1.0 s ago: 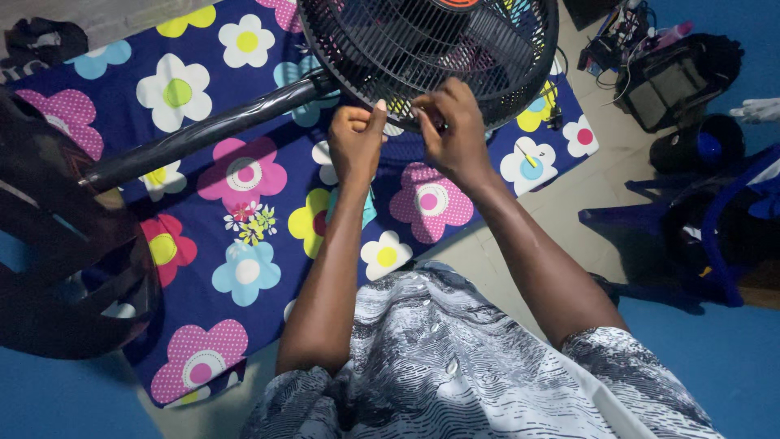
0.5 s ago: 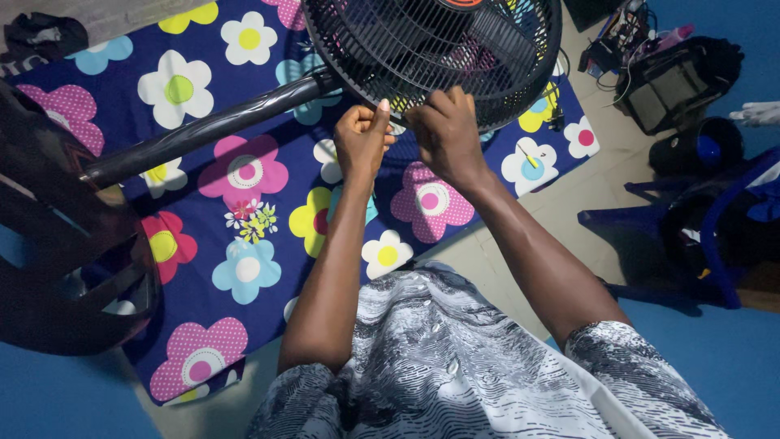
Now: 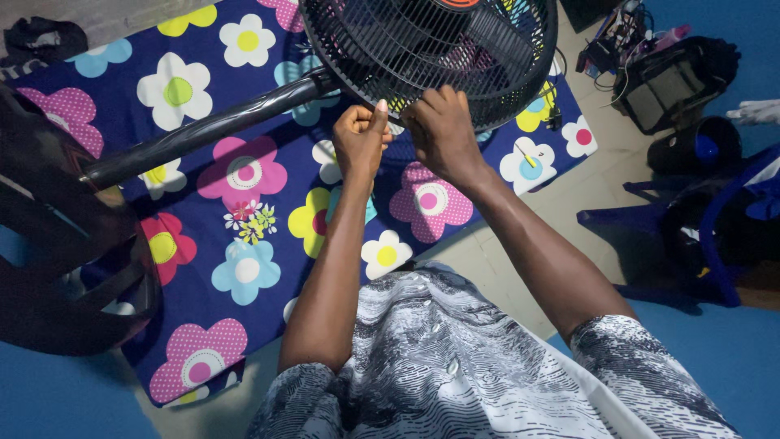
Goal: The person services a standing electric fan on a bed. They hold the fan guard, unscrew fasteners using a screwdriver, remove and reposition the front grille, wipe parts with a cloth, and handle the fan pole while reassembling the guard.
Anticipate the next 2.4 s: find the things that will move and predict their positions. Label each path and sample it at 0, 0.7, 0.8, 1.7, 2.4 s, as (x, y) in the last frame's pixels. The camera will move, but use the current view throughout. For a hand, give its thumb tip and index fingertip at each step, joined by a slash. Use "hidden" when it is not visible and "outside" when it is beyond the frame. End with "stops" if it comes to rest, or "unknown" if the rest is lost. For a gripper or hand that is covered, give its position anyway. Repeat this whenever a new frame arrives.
black standing electric fan: (390, 56) (388, 56) (387, 57) (381, 59) (347, 63)
left hand: (383, 103)/(380, 126) (381, 102)/(379, 123) (381, 101)/(379, 122) (377, 105)/(377, 123) (340, 137)/(354, 142)
right hand: (412, 125)/(410, 118) (409, 125)/(404, 119) (407, 126)/(404, 119) (426, 121)/(431, 107) (530, 83)/(535, 79)

